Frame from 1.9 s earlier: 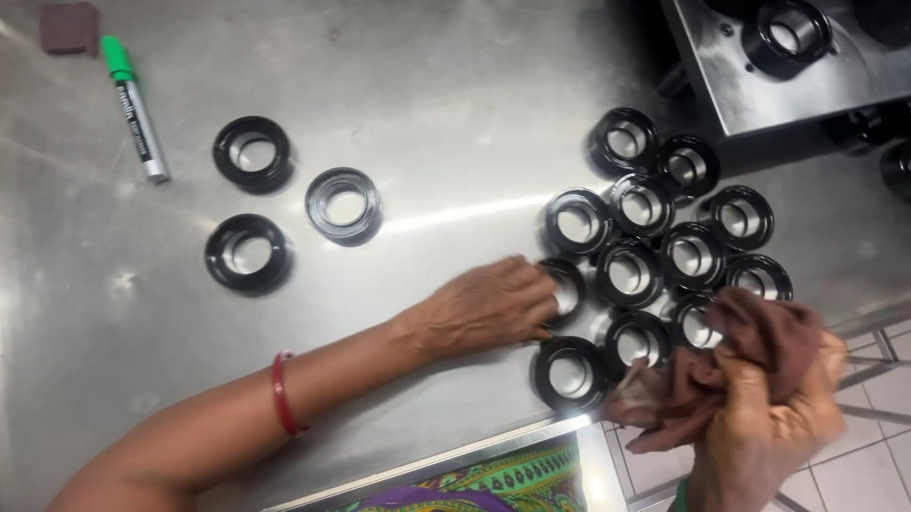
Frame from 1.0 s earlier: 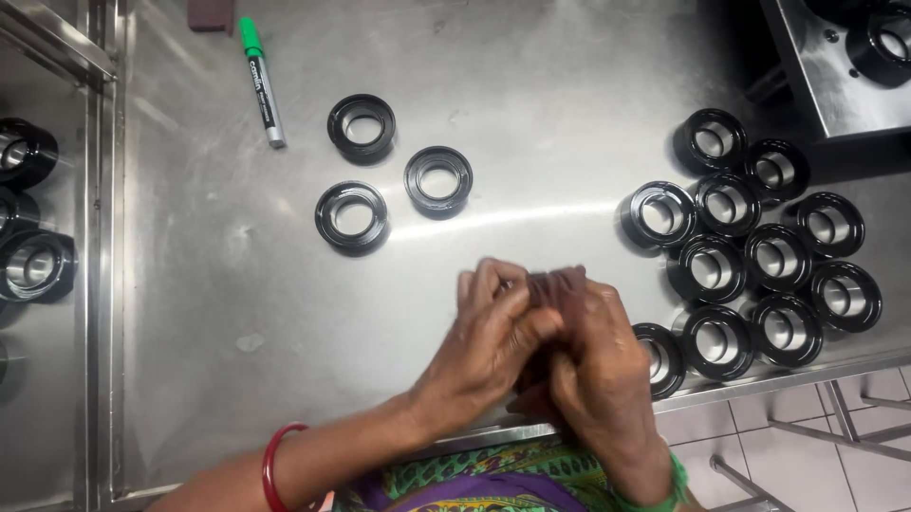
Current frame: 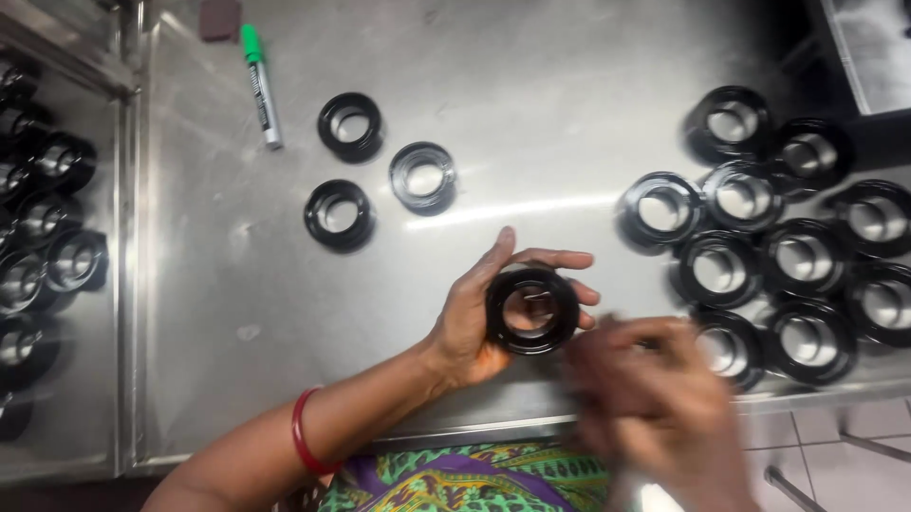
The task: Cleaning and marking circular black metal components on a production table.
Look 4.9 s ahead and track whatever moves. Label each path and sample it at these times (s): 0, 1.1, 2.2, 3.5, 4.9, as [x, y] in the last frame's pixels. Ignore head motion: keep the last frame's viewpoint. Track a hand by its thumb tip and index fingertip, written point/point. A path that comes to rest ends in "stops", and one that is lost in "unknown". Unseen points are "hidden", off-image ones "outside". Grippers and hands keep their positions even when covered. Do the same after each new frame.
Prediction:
brown wiping cloth: [609, 377] [604, 350] [586, 351] [633, 389] [575, 363]
black metal ring: [531, 309] [366, 182] stops
black metal ring: [662, 210] [560, 301] [562, 298] [406, 107] [406, 107]
black metal ring: hidden hidden hidden [602, 335] [532, 318]
left hand: [500, 225]/[580, 260] [547, 233]/[555, 281] [545, 248]/[580, 251] [597, 393]/[633, 281] [536, 281]/[540, 315]
right hand: [614, 395]/[610, 346] [599, 337]/[605, 300] [584, 340]/[606, 298] [639, 394]/[617, 365] [597, 365]/[581, 317]

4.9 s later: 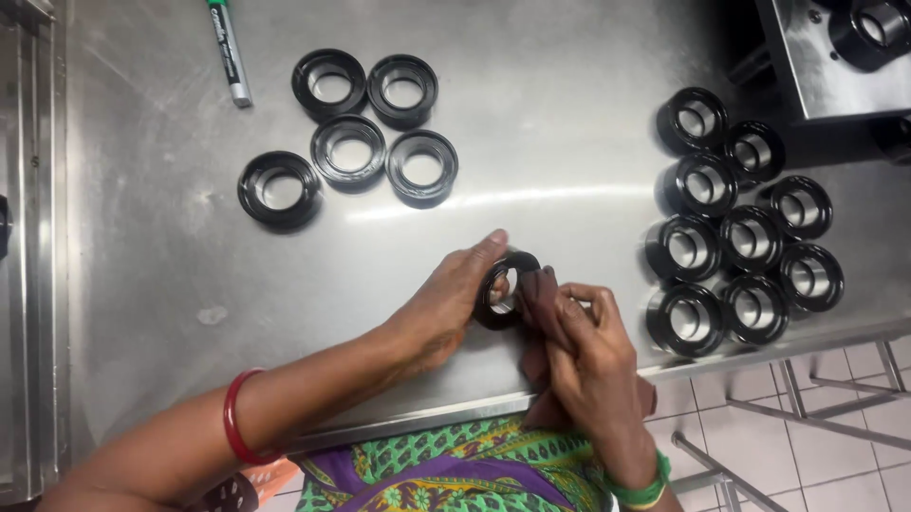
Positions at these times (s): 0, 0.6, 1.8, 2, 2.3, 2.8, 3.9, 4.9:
brown wiping cloth: [544, 334] [554, 389] [743, 311] [728, 290] [726, 302] [534, 366] [726, 385] [545, 358]
black metal ring: [507, 289] [573, 323] [375, 135] [370, 124] stops
black metal ring: [683, 249] [683, 249] [683, 249] [683, 249] [622, 226] [553, 256] [497, 195] [450, 95]
black metal ring: [685, 319] [685, 319] [685, 319] [685, 319] [685, 319] [685, 319] [685, 319] [538, 277]
left hand: [511, 252]/[511, 287] [552, 260]/[569, 281] [472, 156]/[468, 136] [615, 267]/[648, 228] [630, 256]/[600, 245] [527, 216]/[538, 254] [521, 227]/[526, 198] [527, 230]/[539, 270]
right hand: [564, 337]/[553, 290] [599, 315]/[547, 311] [740, 312]/[765, 282] [720, 293]/[742, 261] [713, 296]/[735, 271] [536, 322]/[534, 293] [744, 370]/[766, 325] [552, 311]/[561, 269]

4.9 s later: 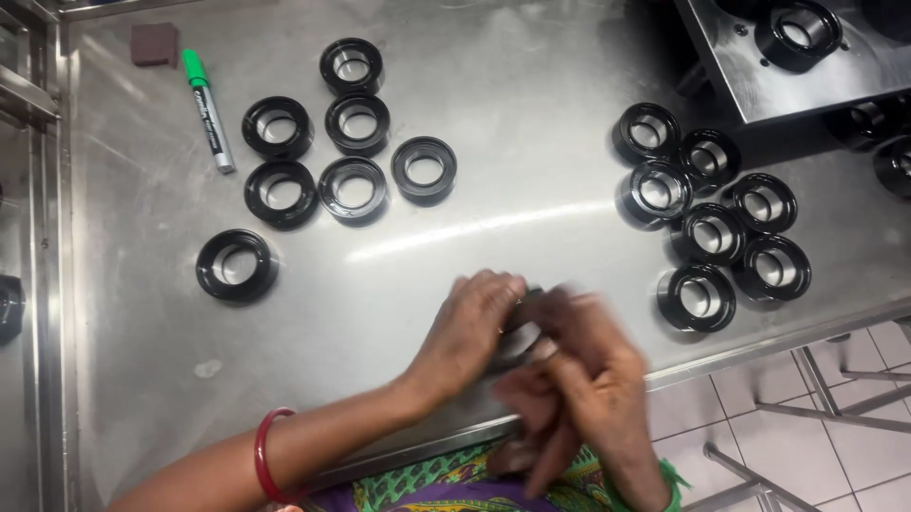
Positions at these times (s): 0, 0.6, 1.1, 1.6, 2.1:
brown wiping cloth: [541, 391] [531, 347] [758, 410] [691, 368] [599, 369]
black metal ring: [521, 316] [521, 297] [468, 226] [457, 217] [457, 217]
black metal ring: [697, 299] [697, 299] [697, 299] [661, 297] [583, 310]
left hand: [507, 273]/[526, 307] [491, 254]/[542, 265] [524, 262]/[535, 238] [670, 303]/[638, 303] [563, 284]/[556, 310]
right hand: [541, 345]/[546, 304] [506, 343]/[531, 309] [780, 382]/[800, 345] [703, 346]/[703, 319] [581, 331]/[582, 297]

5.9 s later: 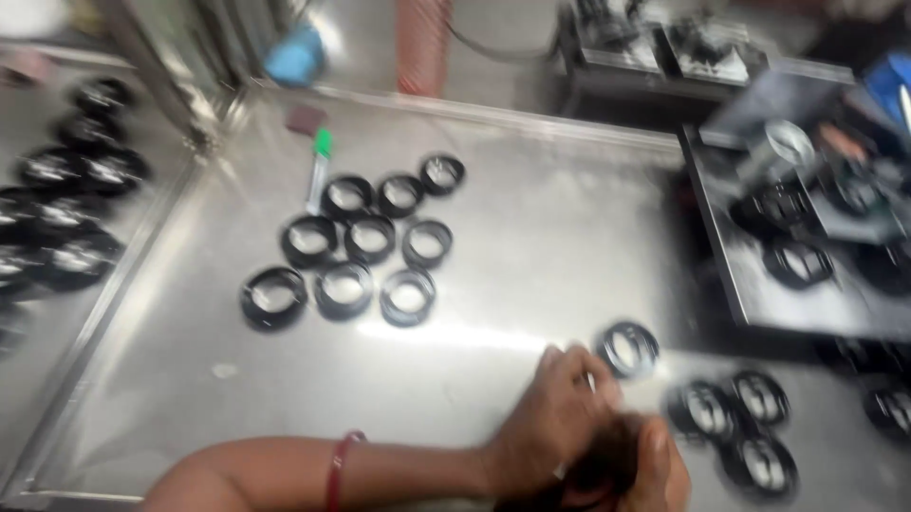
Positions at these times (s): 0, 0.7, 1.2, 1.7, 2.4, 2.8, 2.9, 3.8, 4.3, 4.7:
brown wiping cloth: [605, 462] [569, 479] outside [559, 464] [499, 509] [533, 463] [545, 482] [572, 455] [529, 479] [523, 476]
black metal ring: hidden [530, 344] [468, 260] stops
black metal ring: [718, 338] [718, 338] [574, 408] [547, 391] [536, 429] [545, 386] [563, 388] [518, 299] stops
black metal ring: [628, 348] [628, 348] [628, 348] [628, 348] [628, 348] [628, 348] [628, 348] [573, 382] [540, 410] [536, 388]
left hand: [606, 385]/[606, 398] [556, 341]/[560, 336] [576, 468]/[578, 430] [556, 378]/[536, 392] [531, 357]/[532, 392] [528, 340]/[559, 368] [561, 352]/[579, 366] [567, 334]/[571, 373] [537, 362]/[533, 398] [533, 341]/[558, 373]
right hand: [664, 434]/[609, 427] [601, 435]/[594, 403] [695, 482]/[717, 466] [578, 436]/[589, 400] [578, 418]/[545, 419] [526, 443]/[542, 406] [559, 454]/[563, 408] [586, 440]/[597, 398] [565, 399]/[550, 390] [522, 438]/[537, 405]

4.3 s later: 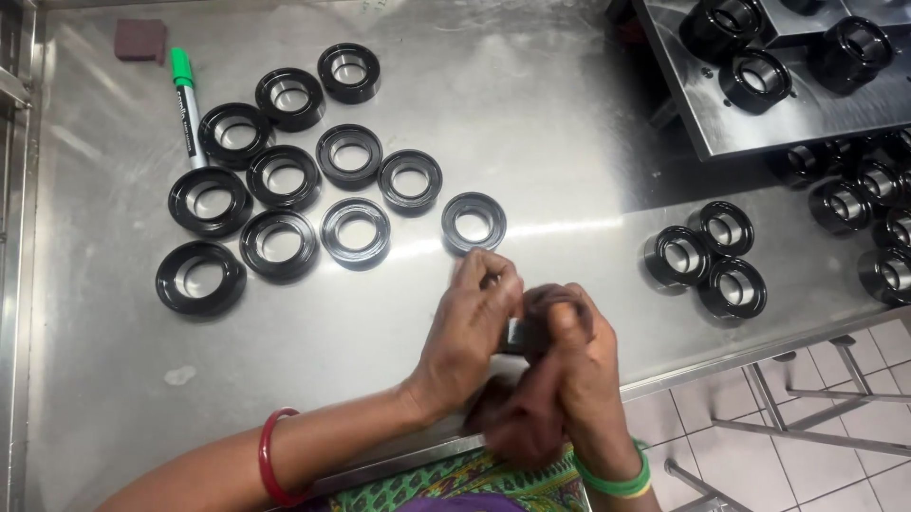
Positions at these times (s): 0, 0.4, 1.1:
brown wiping cloth: [530, 391] [523, 389] [709, 350]
black metal ring: [527, 330] [519, 307] [451, 175]
left hand: [514, 280]/[517, 314] [506, 254]/[539, 280] [586, 253]/[609, 222]
right hand: [551, 306]/[534, 298] [515, 353]/[523, 318] [752, 314]/[774, 279]

